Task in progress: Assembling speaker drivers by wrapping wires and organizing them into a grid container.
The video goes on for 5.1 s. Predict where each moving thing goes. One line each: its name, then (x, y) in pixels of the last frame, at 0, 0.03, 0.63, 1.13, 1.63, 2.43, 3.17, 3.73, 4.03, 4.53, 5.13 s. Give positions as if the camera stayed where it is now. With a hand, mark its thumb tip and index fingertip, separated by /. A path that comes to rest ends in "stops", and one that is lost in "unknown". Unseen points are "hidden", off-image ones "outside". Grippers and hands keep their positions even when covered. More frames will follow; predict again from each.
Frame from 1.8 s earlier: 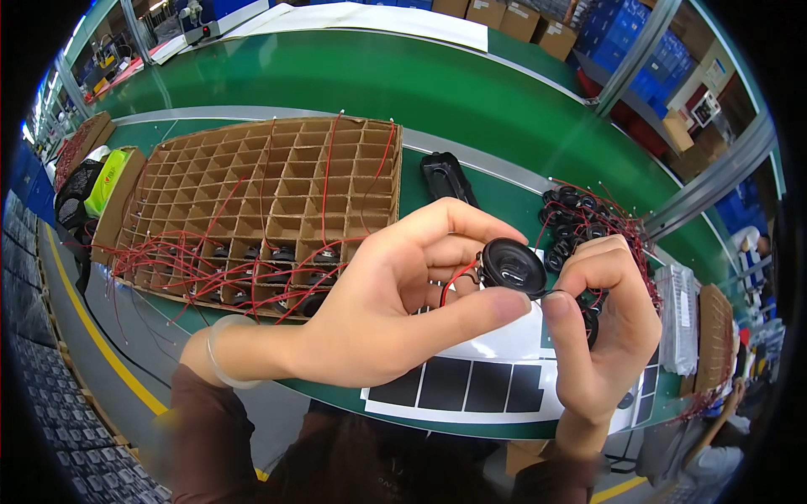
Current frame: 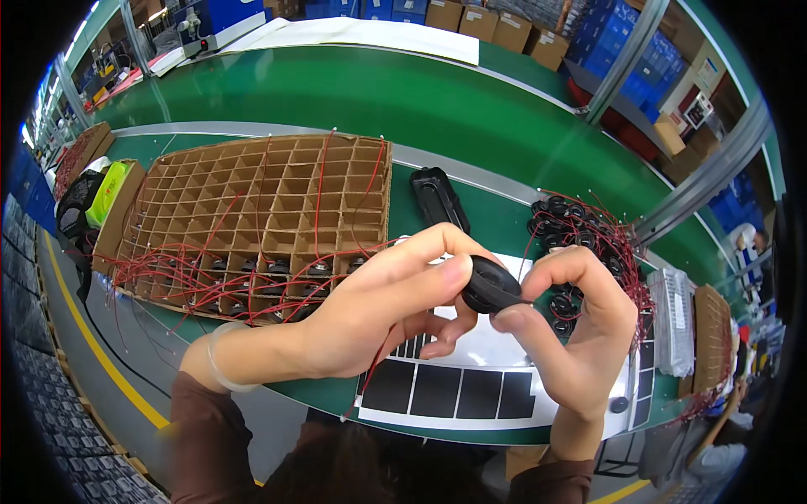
round black speaker driver with red wires: (490, 285) (493, 283) (493, 278) (476, 236) (495, 276) (501, 290) (502, 272) (477, 252) (475, 245) (479, 252) (495, 306)
thin black foam strip: (517, 300) (518, 300) (535, 325) (483, 309) (530, 300) (538, 310) (555, 305) (518, 290) (509, 300) (520, 302) (544, 313)
left hand: (462, 259)/(494, 263) (464, 262)/(495, 264) (466, 310)/(489, 237) (461, 269)/(470, 190) (481, 302)/(505, 236) (475, 313)/(499, 238) (475, 273)/(510, 238) (482, 302)/(481, 220) (480, 295)/(483, 217) (475, 297)/(483, 209) (478, 354)/(510, 264)
right hand: (504, 319)/(537, 292) (499, 313)/(535, 296) (509, 322)/(548, 291) (483, 337)/(510, 329) (534, 298)/(559, 290) (539, 308)/(561, 295) (515, 314)/(549, 278) (522, 310)/(558, 288) (517, 318)/(546, 310) (528, 309)/(555, 298) (526, 318)/(551, 301)

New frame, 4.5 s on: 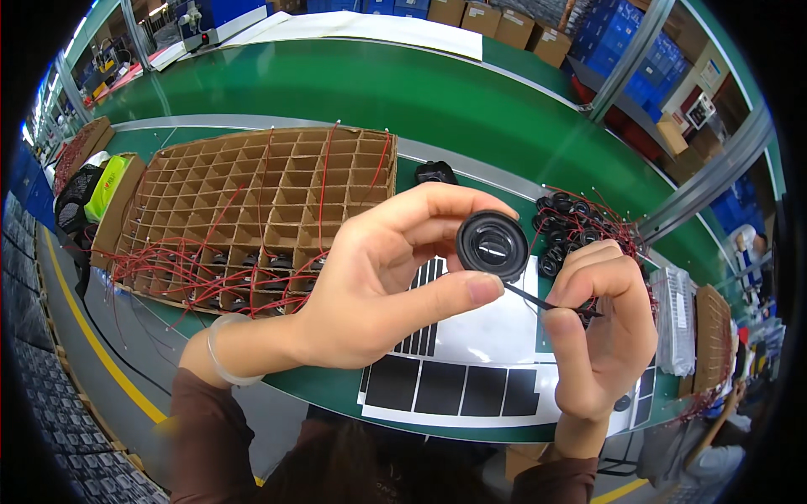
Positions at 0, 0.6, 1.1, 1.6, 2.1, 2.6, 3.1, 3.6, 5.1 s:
round black speaker driver with red wires: (492, 247) (509, 302) (501, 275) (494, 262) (491, 243) (506, 284) (512, 304) (494, 268) (506, 301)
thin black foam strip: (532, 299) (557, 309) (534, 314) (533, 307) (516, 307) (546, 314) (556, 315) (548, 291) (552, 312)
left hand: (490, 293)/(495, 204) (492, 351)/(522, 259) (497, 308)/(507, 227) (487, 304)/(509, 228) (482, 275)/(494, 210) (494, 318)/(511, 248) (483, 353)/(510, 265) (476, 319)/(485, 220) (488, 367)/(495, 238)
right hand: (539, 306)/(567, 294) (537, 314)/(563, 298) (532, 349)/(599, 201) (511, 315)/(542, 287) (521, 331)/(555, 318) (542, 312)/(571, 298) (536, 316)/(569, 300) (533, 304)/(571, 277) (557, 313)/(576, 294)

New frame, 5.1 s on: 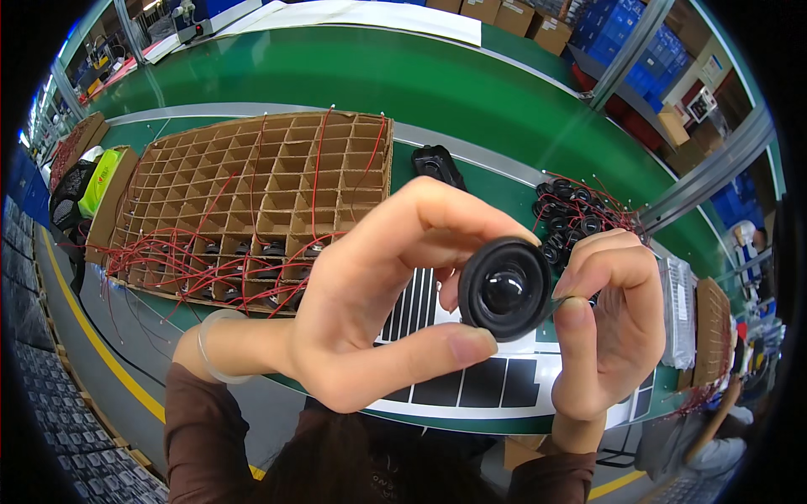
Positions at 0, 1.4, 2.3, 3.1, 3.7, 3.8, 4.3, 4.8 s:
round black speaker driver with red wires: (506, 289) (496, 284) (511, 306) (521, 324) (515, 346) (514, 346) (520, 350) (516, 335)
thin black foam strip: (556, 301) (546, 270) (565, 300) hidden hidden hidden hidden hidden
left hand: (487, 361)/(494, 220) (473, 337)/(482, 223) (480, 356)/(504, 241) (491, 395)/(506, 275) (493, 392)/(505, 301) (487, 399)/(495, 296) (481, 399)/(494, 313) (495, 390)/(499, 301)
right hand: (561, 302)/(580, 282) (503, 325)/(540, 269) (544, 342)/(571, 284) (511, 381)/(543, 256) (588, 367)/(556, 298) (518, 399)/(530, 292) (559, 342)/(544, 299) (527, 375)/(542, 280)

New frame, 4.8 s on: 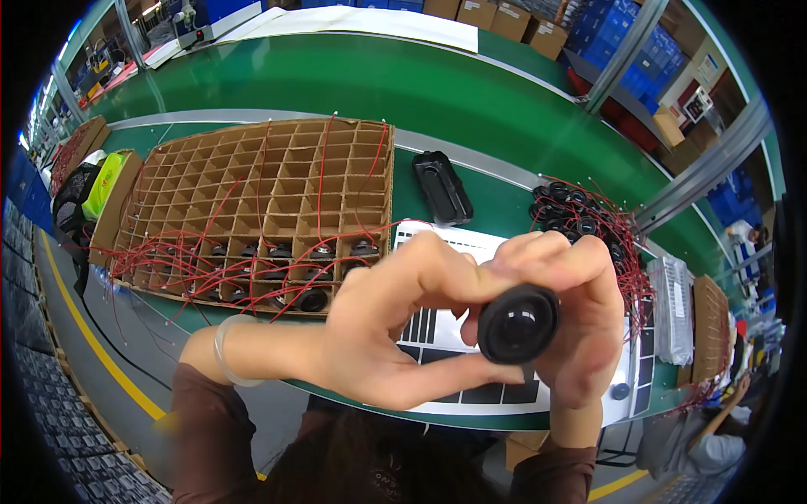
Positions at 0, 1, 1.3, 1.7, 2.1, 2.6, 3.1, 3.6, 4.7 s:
round black speaker driver with red wires: (518, 324) (527, 343) (520, 297) (525, 299) (527, 331) (488, 340) (523, 344) (516, 339) (510, 438)
left hand: (499, 377)/(502, 293) (493, 319)/(498, 290) (486, 290)/(500, 242) (489, 314)/(501, 232) (494, 321)/(510, 257) (495, 293)/(500, 267) (493, 340)/(508, 265) (502, 270)/(504, 255) (490, 459)/(518, 421)
right hand: (529, 360)/(540, 272) (523, 395)/(520, 305) (493, 359)/(546, 226) (477, 339)/(543, 258) (489, 358)/(527, 291) (474, 374)/(508, 309) (493, 384)/(517, 300) (490, 380)/(514, 294) (582, 374)/(581, 364)

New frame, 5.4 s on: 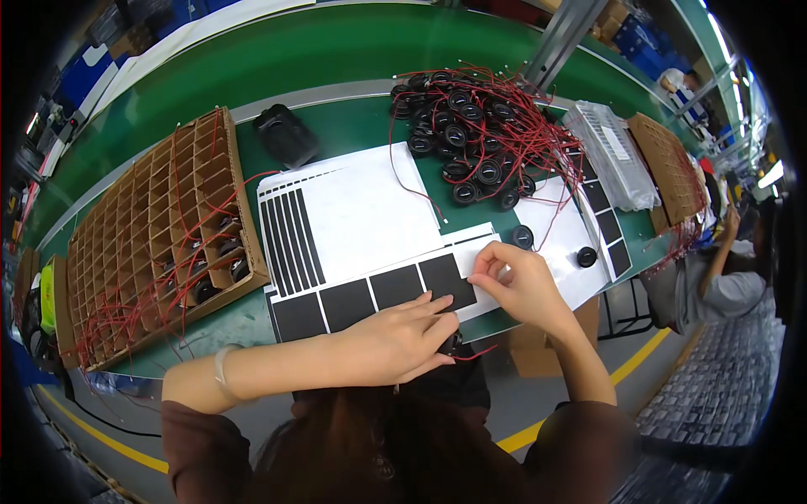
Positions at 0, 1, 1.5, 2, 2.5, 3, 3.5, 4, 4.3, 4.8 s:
round black speaker driver with red wires: (450, 343) (419, 274) (431, 311) (431, 317) (435, 324) (437, 318) (432, 308) (152, 145) hidden (68, 251)
small black foam patch: (469, 280) (466, 317) (457, 316) (453, 322) (455, 328) (455, 321) (444, 306) hidden hidden hidden
left hand: (448, 363)/(457, 317) (403, 253)/(432, 270) (415, 306)/(438, 293) (417, 318)/(438, 299) (423, 326)/(439, 307) (421, 318)/(440, 304) (421, 295)/(441, 286) (134, 194)/(168, 95) unknown
right hand: (476, 280)/(480, 274) (480, 320)/(483, 314) (469, 319)/(471, 304) (467, 322)/(465, 310) (468, 329)/(467, 316) (467, 322)/(469, 306) (481, 319)/(451, 298) (508, 264)/(496, 225) (465, 215)/(456, 189) (431, 186)/(425, 169)

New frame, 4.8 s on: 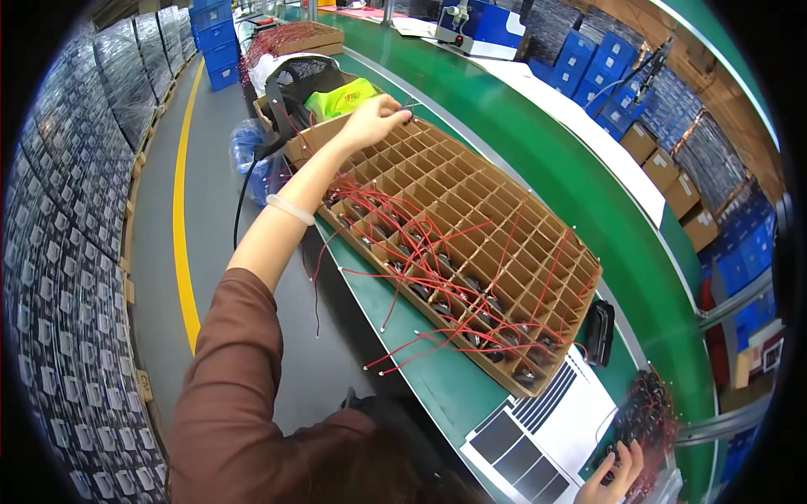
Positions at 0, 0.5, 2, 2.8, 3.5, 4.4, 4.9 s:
round black speaker driver with red wires: hidden hidden hidden (608, 494) (652, 471) (665, 406) (705, 402)
left hand: (408, 116)/(398, 109) (397, 121)/(381, 116) (512, 465)/(520, 457) (513, 483)/(521, 465) (586, 495)/(621, 461) (664, 430)/(679, 408) (703, 424)/(720, 396)
right hand: (616, 452)/(624, 444) (609, 451)/(616, 444) (617, 471)/(615, 473) outside (655, 497)/(653, 497) (630, 490)/(656, 480) outside

